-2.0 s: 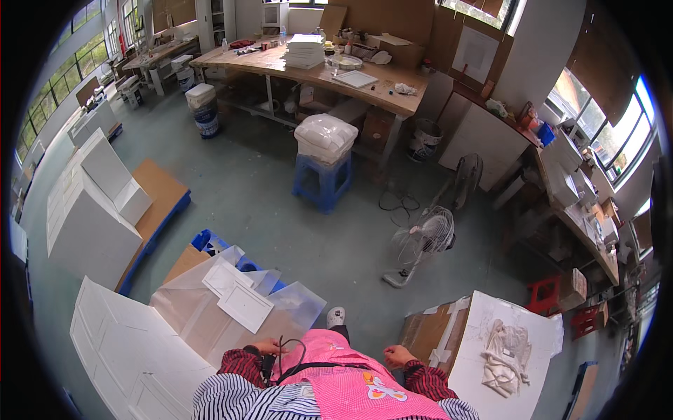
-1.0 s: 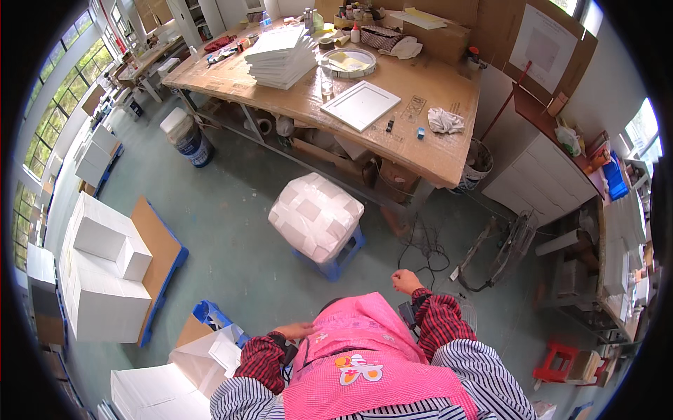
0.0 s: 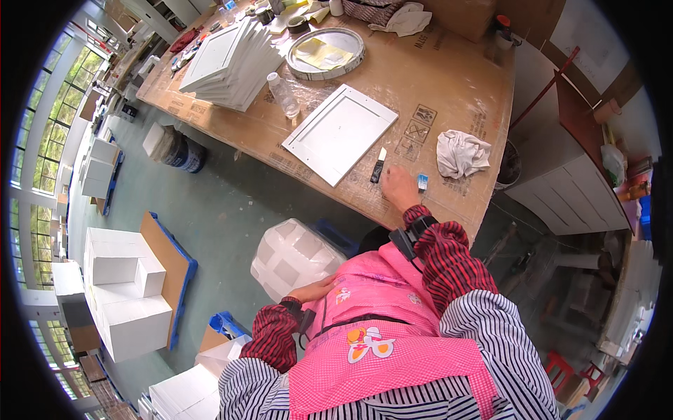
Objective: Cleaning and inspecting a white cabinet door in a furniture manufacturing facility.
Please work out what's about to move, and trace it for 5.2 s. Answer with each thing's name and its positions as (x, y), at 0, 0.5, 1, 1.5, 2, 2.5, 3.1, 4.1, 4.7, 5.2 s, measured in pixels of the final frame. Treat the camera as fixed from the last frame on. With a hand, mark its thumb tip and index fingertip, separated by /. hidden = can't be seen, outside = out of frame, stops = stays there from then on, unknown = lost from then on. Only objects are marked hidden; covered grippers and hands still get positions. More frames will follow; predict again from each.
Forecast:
small scraper blade with black grip: (379, 167) (389, 172) (394, 165) (400, 167) (390, 162) (380, 168) (380, 173) (381, 177) (384, 177) (391, 157)
left hand: (340, 284)/(342, 273) (324, 263)/(318, 258) (315, 225)/(309, 227) (297, 151)/(291, 145) (297, 149)/(295, 140) (294, 137)/(293, 129) (293, 134)/(293, 127) (294, 130)/(294, 127) (298, 131)/(297, 128) (296, 143)/(298, 138)
right hand: (380, 177)/(388, 173) (386, 175)/(391, 168) (397, 162)/(398, 162) (405, 163)/(408, 167) (389, 171)/(393, 169) (375, 173)/(379, 174) (373, 173)/(378, 174) (374, 175)/(379, 176) (377, 177)/(382, 178) (388, 162)/(391, 159)

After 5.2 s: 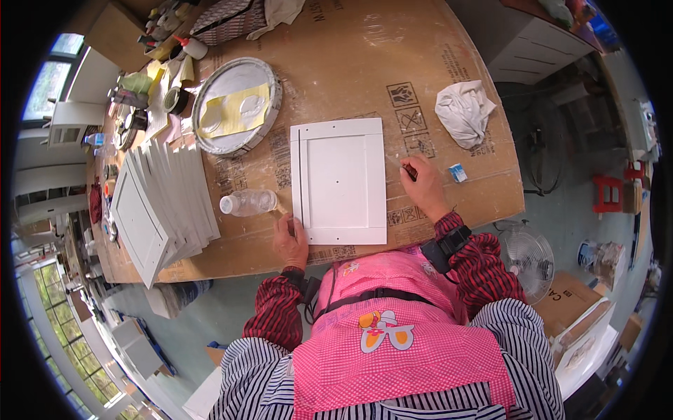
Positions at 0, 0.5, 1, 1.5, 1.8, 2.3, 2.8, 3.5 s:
small scraper blade with black grip: (408, 169) (365, 176) (368, 221) (371, 186) (376, 210) (382, 196) (368, 181) (363, 124)
right hand: (402, 171)/(402, 164) (381, 178)/(373, 172) (384, 224)/(371, 220) (386, 197)/(374, 186) (388, 214)/(378, 203) (397, 211)/(386, 200) (380, 182)/(370, 179) (374, 129)/(368, 125)

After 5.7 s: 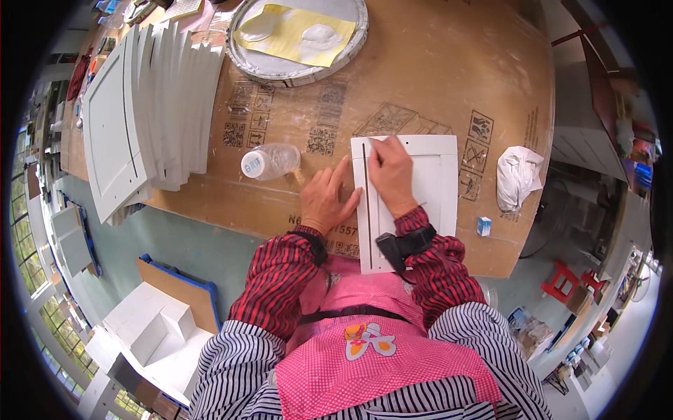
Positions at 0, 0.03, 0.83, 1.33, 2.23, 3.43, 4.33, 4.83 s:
small scraper blade with black grip: (372, 142) (384, 142) (462, 139) (425, 140) (363, 151) (369, 144) (372, 146) (400, 145)
left hand: (359, 189)/(350, 156) (358, 189)/(349, 155) (355, 185)/(354, 154) (358, 184)/(356, 153) (360, 184)/(331, 142) (361, 184)/(335, 142) stops
right hand: (375, 152)/(373, 143) (385, 151)/(382, 141) (455, 144)/(454, 136) (437, 145)/(438, 137) (376, 166)/(367, 155) (378, 160)/(374, 148) (375, 163)/(370, 152) (403, 159)/(400, 149)

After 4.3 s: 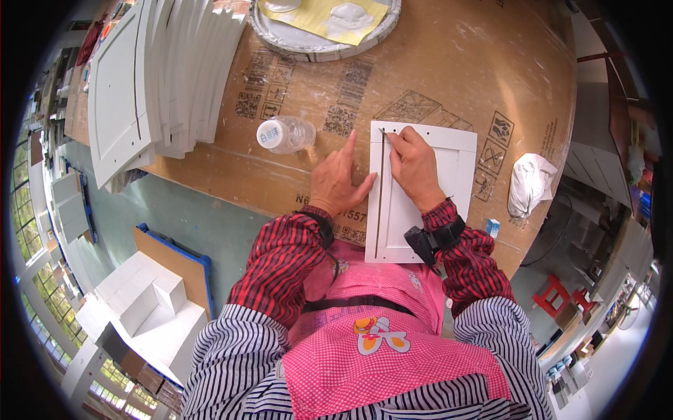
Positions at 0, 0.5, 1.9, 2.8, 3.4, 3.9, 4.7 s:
small scraper blade with black grip: (388, 136) (417, 139) (473, 140) (462, 145) (472, 143) (434, 140) (444, 140)
right hand: (389, 154)/(386, 143) (418, 153)/(416, 143) (477, 151)/(479, 142) (464, 158)/(464, 150) (468, 155)/(468, 146) (440, 152)/(440, 145) (440, 152)/(441, 142)

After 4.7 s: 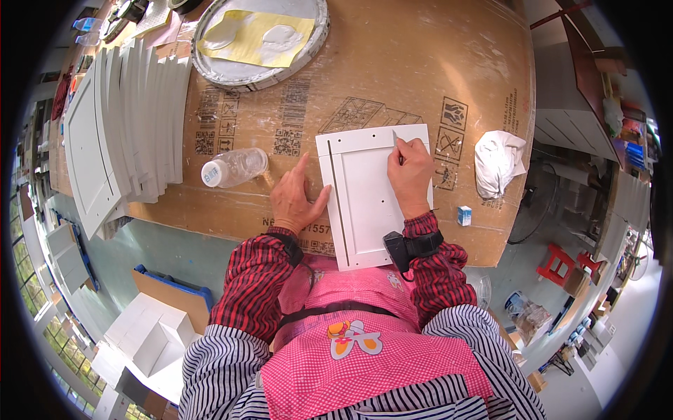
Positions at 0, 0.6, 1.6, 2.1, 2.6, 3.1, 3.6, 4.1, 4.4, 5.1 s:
white cabinet door: (379, 197) (376, 197) (374, 195) (374, 194) (370, 192) stops
small scraper blade with black grip: (396, 138) (407, 134) (421, 235) (418, 248) (427, 244) (431, 242) (427, 241) (421, 240) (427, 244) (426, 243)
left hand: (326, 187)/(305, 151) (325, 188)/(304, 154) (321, 185)/(303, 152) (322, 184)/(302, 151) (317, 181)/(301, 151) (316, 176)/(300, 150) (316, 172)/(301, 149) (315, 172)/(313, 144) (315, 173)/(316, 146) (322, 182)/(319, 148)
right hand: (395, 150)/(394, 140) (411, 145)/(411, 139) (433, 247)/(428, 233) (425, 259)/(423, 246) (427, 249)/(431, 243) (428, 250)/(432, 244) (422, 251)/(428, 241) stops

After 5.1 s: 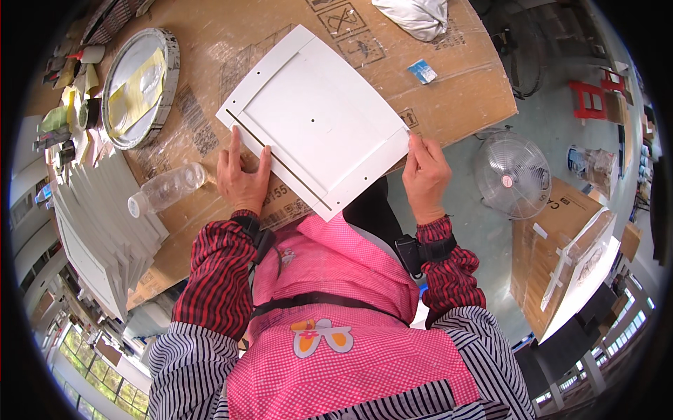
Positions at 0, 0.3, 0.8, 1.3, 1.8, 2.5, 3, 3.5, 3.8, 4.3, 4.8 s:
small scraper blade with black grip: (409, 133) (394, 145) (409, 136) (343, 185) (370, 162) (355, 176) (354, 189) (351, 192) (353, 190) (411, 142) (340, 199)
left hand: (264, 151)/(234, 126) (267, 151)/(233, 127) (267, 151)/(234, 127) (269, 149)/(236, 126) (267, 148)/(235, 124) (268, 147)/(235, 124) (284, 231)/(285, 216) outside outside outside outside
right hand: (411, 150)/(408, 135) (402, 155)/(399, 142) (404, 156)/(400, 141) (358, 190)/(351, 180) (370, 176)/(365, 168) (356, 192)/(350, 182) (364, 200)/(356, 191) (365, 202)/(359, 191) (365, 199)/(360, 191) (411, 158)/(408, 145) (361, 202)/(353, 190)

